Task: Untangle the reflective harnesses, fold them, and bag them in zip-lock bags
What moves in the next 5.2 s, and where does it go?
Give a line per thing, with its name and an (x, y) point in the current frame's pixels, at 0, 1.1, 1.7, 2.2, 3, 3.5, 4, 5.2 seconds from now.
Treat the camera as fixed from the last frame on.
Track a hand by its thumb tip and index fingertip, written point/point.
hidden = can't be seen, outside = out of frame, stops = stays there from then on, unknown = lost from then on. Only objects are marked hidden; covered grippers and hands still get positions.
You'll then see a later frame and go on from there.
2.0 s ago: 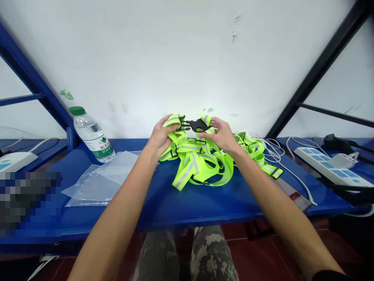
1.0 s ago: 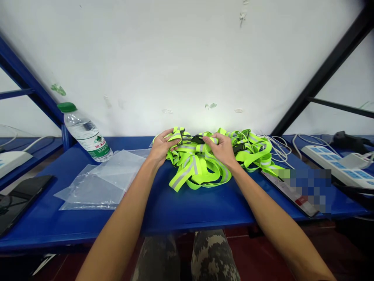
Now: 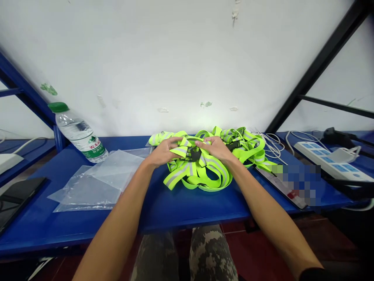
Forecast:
neon yellow reflective harness: (194, 161) (188, 157) (193, 136) (197, 127) (191, 143) (181, 115) (181, 160) (186, 172)
left hand: (185, 156)/(185, 139) (179, 118)/(174, 116) (152, 106)/(154, 97) (139, 86)/(142, 90) (141, 117)/(144, 117) (137, 80)/(131, 81) (137, 169)/(140, 167) (212, 188)/(207, 180)
right hand: (195, 142)/(208, 149) (199, 141)/(203, 144) (248, 95)/(249, 91) (262, 80)/(262, 92) (241, 104)/(243, 112) (230, 83)/(238, 88) (223, 156)/(218, 154) (225, 185)/(222, 175)

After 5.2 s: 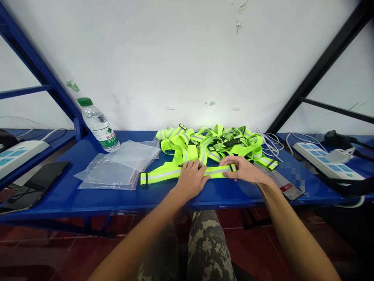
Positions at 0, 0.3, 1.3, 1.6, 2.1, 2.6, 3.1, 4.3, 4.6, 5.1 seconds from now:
neon yellow reflective harness: (188, 162) (186, 162) (183, 163) (185, 163) (183, 165) (185, 162) (192, 164) (190, 167) (189, 168) (190, 171)
left hand: (211, 177)/(207, 171) (212, 179)/(210, 169) (181, 171)/(182, 164) (177, 174)/(174, 166) (165, 181)/(148, 169) (175, 168)/(169, 160) (194, 181)/(195, 174) (191, 188)/(186, 165) (187, 176)/(186, 174) (183, 168)/(184, 163)
right hand: (222, 174)/(221, 166) (209, 166)/(213, 153) (192, 182)/(185, 180) (188, 182)/(185, 178) (191, 181)/(188, 179) (192, 181)/(187, 178) (201, 183)/(198, 177) (198, 180)/(196, 175) (195, 180)/(193, 174) (190, 186)/(191, 172)

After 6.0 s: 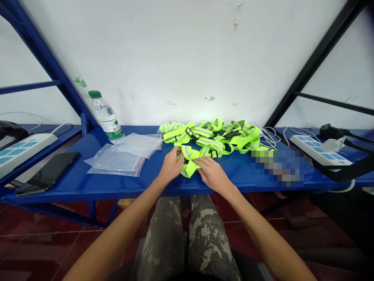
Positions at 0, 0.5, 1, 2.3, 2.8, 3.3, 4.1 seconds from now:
left hand: (183, 154)/(185, 153) (191, 150)/(189, 150) (190, 151)/(187, 150) (194, 152)/(189, 149) (187, 144)/(183, 156) (183, 146)/(182, 144) (183, 139)/(185, 147)
right hand: (197, 168)/(192, 163) (197, 155)/(195, 155) (206, 156)/(206, 152) (194, 163)/(194, 156) (191, 147)/(194, 152) (189, 171)/(187, 155) (188, 148)/(193, 155)

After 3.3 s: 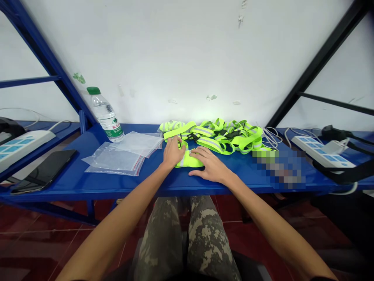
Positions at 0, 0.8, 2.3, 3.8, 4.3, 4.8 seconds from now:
neon yellow reflective harness: (188, 158) (190, 153) (188, 150) (198, 152) (199, 150) (200, 148)
clear zip-lock bag: (138, 144) (138, 144) (135, 144) (169, 123) (165, 124) (169, 126)
left hand: (183, 146)/(182, 143) (184, 138)/(185, 147) (161, 147)/(163, 141) (188, 144)/(191, 143) (189, 145)/(193, 144) (192, 140)/(195, 139)
right hand: (189, 171)/(188, 154) (188, 148)/(194, 154) (186, 151)/(188, 144) (193, 152)/(194, 145) (192, 151)/(193, 144) (196, 147)/(196, 140)

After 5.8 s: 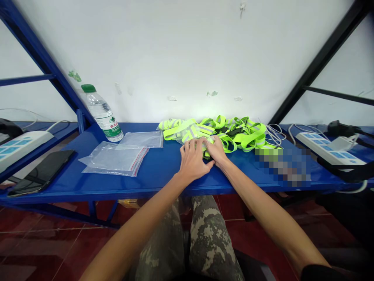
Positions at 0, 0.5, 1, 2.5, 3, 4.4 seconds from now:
neon yellow reflective harness: (198, 142) (193, 140) (189, 135) (191, 139) (192, 139) (186, 146)
clear zip-lock bag: (192, 133) (190, 133) (189, 136) (192, 141) (192, 141) (187, 145)
left hand: (211, 160)/(205, 142) (198, 149)/(195, 142) (186, 147)/(191, 144) (189, 160)/(193, 158) (193, 165)/(188, 151) (196, 125)/(195, 128)
right hand: (202, 139)/(207, 139) (199, 139)/(205, 141) (199, 145)/(204, 144) (213, 154)/(207, 155) (209, 148)/(205, 150) (206, 145)/(207, 144)

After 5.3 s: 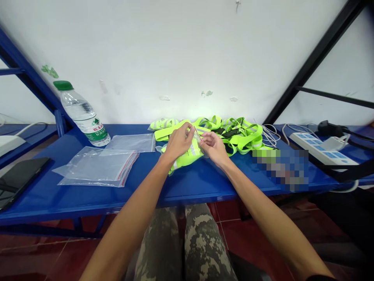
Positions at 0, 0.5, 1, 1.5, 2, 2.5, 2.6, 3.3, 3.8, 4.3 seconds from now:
neon yellow reflective harness: (185, 154) (186, 157) (185, 159) stops
clear zip-lock bag: (185, 152) (186, 155) (186, 157) (186, 158) (186, 159) (187, 160) (187, 161) (185, 157) (186, 158) (186, 160)
left hand: (195, 129)/(194, 132) (197, 135)/(195, 137) (197, 139)/(196, 141) (198, 141)/(198, 143) (198, 141)/(198, 144) (200, 144)/(199, 149) (199, 142)/(198, 148) (192, 138)/(192, 139) (196, 141)/(196, 141) (198, 143)/(198, 144)
right hand: (197, 142)/(202, 137) (197, 142)/(199, 148) (197, 144)/(199, 149) (197, 143)/(200, 139) (198, 147)/(201, 140) (203, 155)/(202, 144) (201, 154)/(202, 145) (203, 149)/(206, 147) (200, 148)/(204, 154) (200, 147)/(201, 152)

